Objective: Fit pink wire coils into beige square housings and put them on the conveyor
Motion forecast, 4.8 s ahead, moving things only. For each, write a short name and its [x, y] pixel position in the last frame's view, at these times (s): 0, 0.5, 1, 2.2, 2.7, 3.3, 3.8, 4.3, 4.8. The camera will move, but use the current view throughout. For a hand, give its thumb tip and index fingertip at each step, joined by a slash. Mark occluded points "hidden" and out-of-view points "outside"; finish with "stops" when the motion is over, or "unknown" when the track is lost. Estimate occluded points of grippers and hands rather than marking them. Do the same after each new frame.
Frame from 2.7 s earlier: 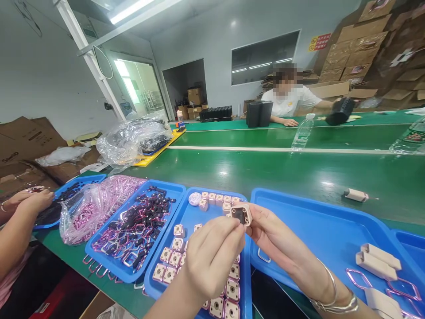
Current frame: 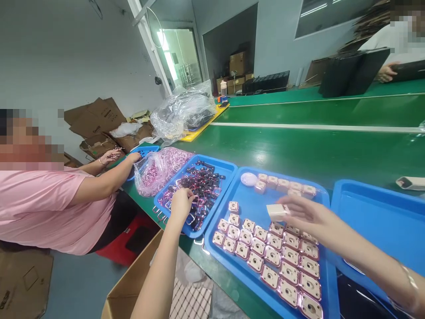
beige square housing: [278, 213] [283, 214] [290, 215] [297, 225] [296, 225] [302, 234] [286, 225] [283, 230] [284, 224]
small black insert: hidden hidden hidden [283, 250] [290, 247] [284, 236] [280, 229] [274, 236] [282, 228]
left hand: [195, 195]/[191, 192] [206, 189]/[202, 185] [212, 198]/[216, 202] [300, 249]/[285, 261] [311, 252]/[293, 258] [300, 246]/[291, 267] [277, 236]/[282, 235] [274, 238]/[277, 249] [281, 238]/[281, 231]

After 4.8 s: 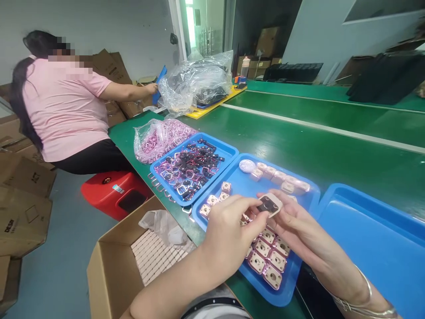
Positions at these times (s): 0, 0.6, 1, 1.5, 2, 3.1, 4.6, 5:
beige square housing: [270, 205] [271, 207] [281, 208] [285, 204] [282, 208] [279, 205] [274, 206] [285, 209]
small black insert: [268, 206] [268, 209] [269, 211] [270, 204] [268, 212] [266, 211] [256, 214] hidden
left hand: [264, 214]/[266, 208] [266, 216]/[266, 212] [267, 217]/[268, 214] [265, 207]/[270, 204] [264, 224]/[273, 218] [259, 220]/[265, 221] [254, 223]/[256, 217] [245, 213]/[253, 216]
right hand: [276, 206]/[271, 191] [273, 210]/[273, 198] [280, 211]/[278, 198] [273, 208]/[261, 200] [275, 214]/[264, 200] [272, 214]/[261, 197] [269, 216]/[257, 202] [266, 228]/[265, 205]

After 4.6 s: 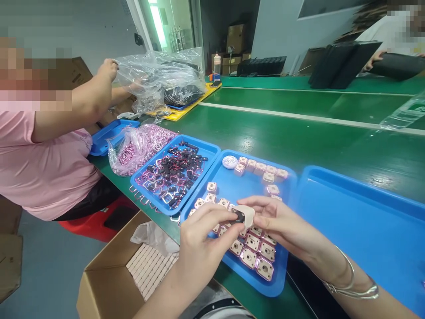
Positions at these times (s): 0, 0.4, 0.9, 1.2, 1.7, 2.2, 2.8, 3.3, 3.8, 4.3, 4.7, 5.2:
beige square housing: [243, 217] [253, 215] [316, 140] [340, 150] [374, 164] stops
beige square housing: hidden hidden [270, 189] [270, 189] [273, 195] [278, 204] [278, 206] [277, 208] [277, 224] [275, 227] [275, 230] [275, 232]
small black insert: hidden hidden hidden hidden hidden hidden hidden [189, 171] [270, 219] [269, 218] [273, 217] [274, 215]
left hand: [238, 226]/[238, 220] [229, 216]/[237, 219] [191, 197]/[190, 186] [165, 195]/[163, 187] [169, 188]/[170, 181] [175, 176]/[172, 176] [191, 173]/[190, 168] [192, 173]/[191, 171] [261, 230]/[263, 228] [262, 229]/[264, 226] [264, 229]/[269, 222] [263, 229]/[272, 228]
right hand: [251, 216]/[239, 202] [249, 230]/[246, 206] [292, 164]/[286, 156] unknown

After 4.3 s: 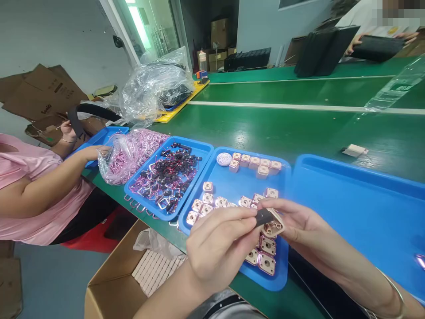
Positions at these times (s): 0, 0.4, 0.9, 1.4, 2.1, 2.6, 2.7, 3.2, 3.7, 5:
beige square housing: [272, 223] [272, 226] [271, 228] [272, 236] [266, 233] [270, 238] [271, 239] [270, 201] hidden [353, 166]
small black insert: [264, 217] [267, 216] [268, 213] [274, 223] [266, 232] [269, 241] [267, 241] [269, 206] hidden hidden
left hand: [258, 229]/[259, 227] [259, 229]/[264, 222] [259, 229]/[267, 227] [265, 236]/[269, 237] [261, 252]/[273, 248] [262, 245]/[273, 246] [261, 243]/[272, 249] [247, 240]/[237, 208] [169, 185]/[169, 179] [172, 177]/[169, 177]
right hand: [274, 223]/[262, 203] [274, 223]/[261, 205] [274, 228]/[259, 209] [279, 235]/[256, 218] [274, 235]/[259, 217] [275, 242]/[258, 225] [276, 244]/[259, 226] [278, 191]/[266, 182] [293, 133]/[290, 143] unknown

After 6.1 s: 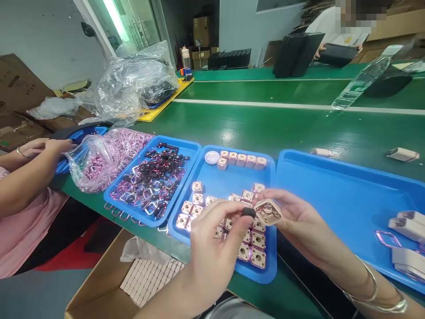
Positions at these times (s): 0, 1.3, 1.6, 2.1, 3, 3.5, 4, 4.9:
beige square housing: [268, 212] [263, 218] [262, 216] [260, 224] [329, 144] stops
beige square housing: [259, 189] [259, 189] [259, 189] [259, 189] [261, 182] [262, 179] [256, 215] [261, 226]
small black insert: [248, 213] [256, 222] [254, 219] [256, 227] hidden hidden hidden hidden
small black insert: hidden hidden hidden hidden hidden hidden [243, 212] [245, 232]
left hand: [249, 216]/[252, 211] [250, 223]/[257, 221] [250, 217]/[251, 220] [258, 223]/[238, 219] [156, 184]/[153, 180] [158, 173]/[156, 171] [244, 215]/[240, 203] [246, 234]/[244, 221]
right hand: [267, 217]/[262, 197] [261, 225]/[257, 207] [257, 225]/[256, 206] [256, 237]/[254, 213] [248, 195]/[247, 193] [264, 178]/[257, 173] [262, 209]/[241, 199] [267, 217]/[246, 203]

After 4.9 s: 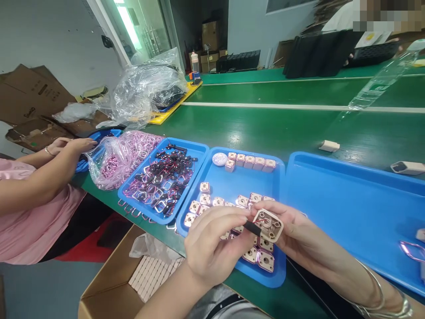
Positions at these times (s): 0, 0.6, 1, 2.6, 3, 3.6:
beige square housing: [268, 225] [266, 224] [261, 218] [299, 130] [290, 145] [290, 145]
small black insert: [252, 229] [257, 242] [258, 219] hidden hidden hidden
left hand: [254, 232]/[251, 218] [253, 245]/[254, 233] [251, 227]/[258, 221] [193, 185]/[182, 174] [154, 190]/[152, 181] [174, 180]/[171, 181]
right hand: [275, 217]/[254, 203] [277, 217]/[256, 204] [269, 212]/[254, 201] [277, 128]/[271, 125] [248, 165]/[245, 162] [268, 173]/[264, 181]

